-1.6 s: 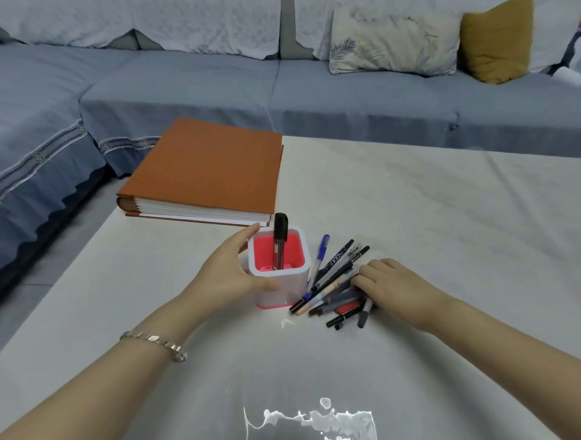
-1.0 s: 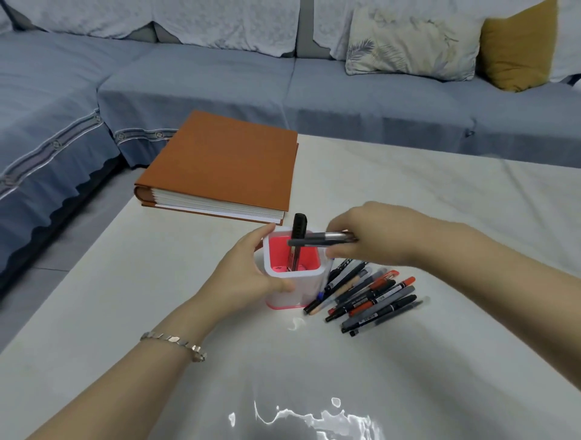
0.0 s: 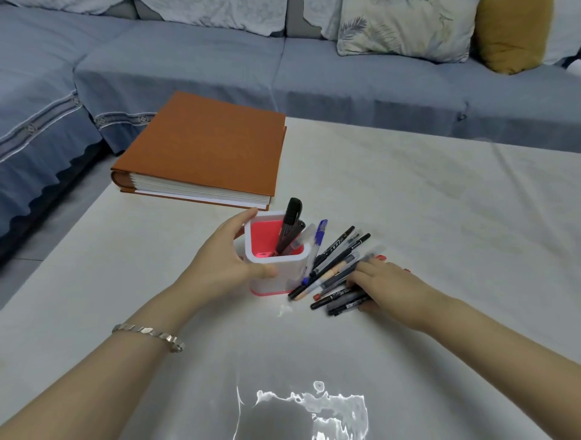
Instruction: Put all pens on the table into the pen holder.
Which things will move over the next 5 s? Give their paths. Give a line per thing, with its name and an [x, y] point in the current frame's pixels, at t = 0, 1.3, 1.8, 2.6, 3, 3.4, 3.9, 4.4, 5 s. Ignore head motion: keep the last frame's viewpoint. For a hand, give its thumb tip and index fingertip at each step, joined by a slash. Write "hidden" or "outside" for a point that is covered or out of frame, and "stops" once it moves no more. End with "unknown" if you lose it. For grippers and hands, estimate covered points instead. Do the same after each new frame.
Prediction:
red-capped marker: hidden [315, 254] [291, 221] [299, 236] [273, 234] [314, 247] [318, 238] [289, 220] [272, 223]
gray marker: [346, 299] [360, 255] [365, 256] [311, 233] [282, 235] [336, 244] [334, 232] [301, 208] [288, 225]
black twin-tip marker: [350, 306] [372, 260] [378, 263] [383, 224] [339, 276] [321, 290] [337, 251] [301, 224] hidden
black marker and clear pen bunch: [331, 298] [331, 298] [331, 298] [331, 298] [331, 298] [331, 298] [331, 298] [331, 298] [349, 299]
left hand: [277, 271]/[259, 204] [308, 284]/[317, 283] [262, 236]/[274, 252] [312, 266]/[323, 280] [288, 255]/[300, 268] [318, 278]/[332, 288] [314, 278]/[330, 292] [300, 256]/[258, 194] [294, 258]/[264, 198]
right hand: [351, 297]/[342, 277] [349, 231]/[336, 226] [354, 228]/[337, 221] [362, 218]/[350, 214] [343, 270]/[325, 257] [336, 269]/[331, 273] [305, 212]/[299, 222] [278, 215]/[278, 206] [368, 311]/[357, 288]

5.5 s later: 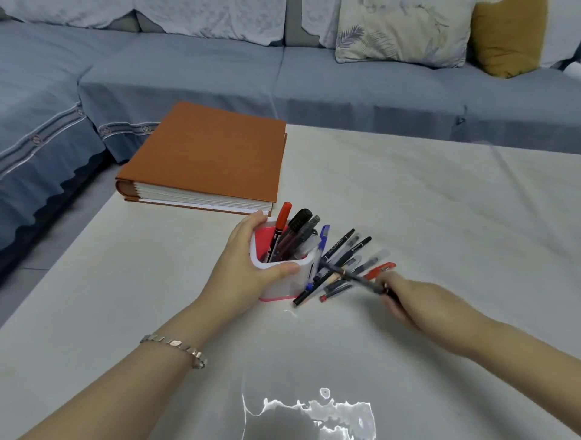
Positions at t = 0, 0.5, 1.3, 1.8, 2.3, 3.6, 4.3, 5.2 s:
black marker and clear pen bunch: [359, 280] [291, 239] [299, 219] stops
red and gray gel pen bunch: [358, 279] [358, 279] [351, 279] [368, 288] [312, 224] [339, 251] [274, 212] [259, 228]
peach pen and black pen bunch: [322, 282] [322, 282] [322, 282] [322, 282] [322, 282] [331, 295] [357, 229] [297, 237]
left hand: [298, 264]/[269, 208] [299, 263]/[266, 204] [299, 264]/[268, 207] [299, 265]/[269, 208] [295, 265]/[269, 209] [351, 248]/[344, 226] [274, 213]/[292, 205] [289, 263]/[267, 199]
right hand: [375, 295]/[377, 295] [294, 227]/[329, 225] [365, 282]/[354, 255] [386, 296]/[371, 281] [302, 220]/[318, 212] [352, 288]/[357, 285] [395, 231]/[357, 220] [338, 203]/[320, 186]

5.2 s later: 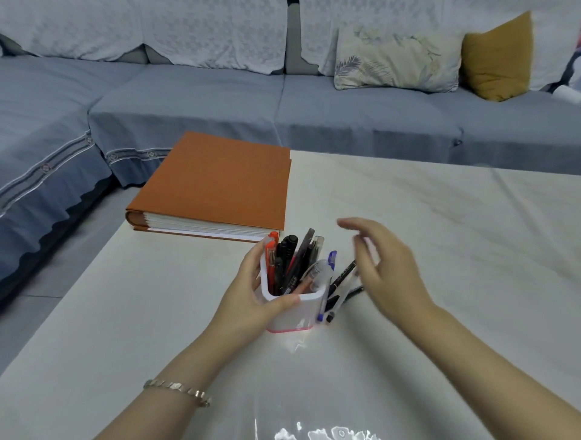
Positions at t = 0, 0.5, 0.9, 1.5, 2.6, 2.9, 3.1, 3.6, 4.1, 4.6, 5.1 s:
black twin-tip marker: [345, 297] [349, 311] [363, 260] [258, 238] [279, 259] [279, 259] [279, 259] hidden hidden hidden hidden
clear pen with black tip: [343, 297] [355, 321] [381, 254] [338, 254] [313, 279] [313, 279] [313, 279] hidden hidden hidden hidden
blue-capped pen: [326, 285] [326, 285] [326, 285] [326, 285] [326, 285] [338, 270] [378, 276] [391, 291] [387, 260] [306, 269] [308, 277]
black twin-tip marker: [342, 277] [342, 277] [342, 277] [342, 277] [342, 277] [342, 278] [370, 274] [381, 298] [287, 204] [269, 248] [263, 262]
left hand: [301, 297]/[279, 234] [297, 294]/[277, 243] [297, 281]/[273, 231] [255, 206]/[253, 187] [284, 281]/[276, 245] [284, 282]/[277, 239] [281, 277]/[269, 238] [330, 261]/[340, 225] [272, 235]/[294, 242] [278, 264]/[262, 205] [277, 272]/[283, 252]
right hand: [349, 237]/[330, 220] [385, 300]/[379, 307] [383, 283]/[373, 301] [374, 261]/[343, 276] [335, 267]/[358, 266] [342, 278]/[348, 280] [363, 259]/[359, 273] [345, 267]/[329, 283] [386, 229]/[373, 224] [314, 263]/[299, 237] [303, 286]/[295, 251]

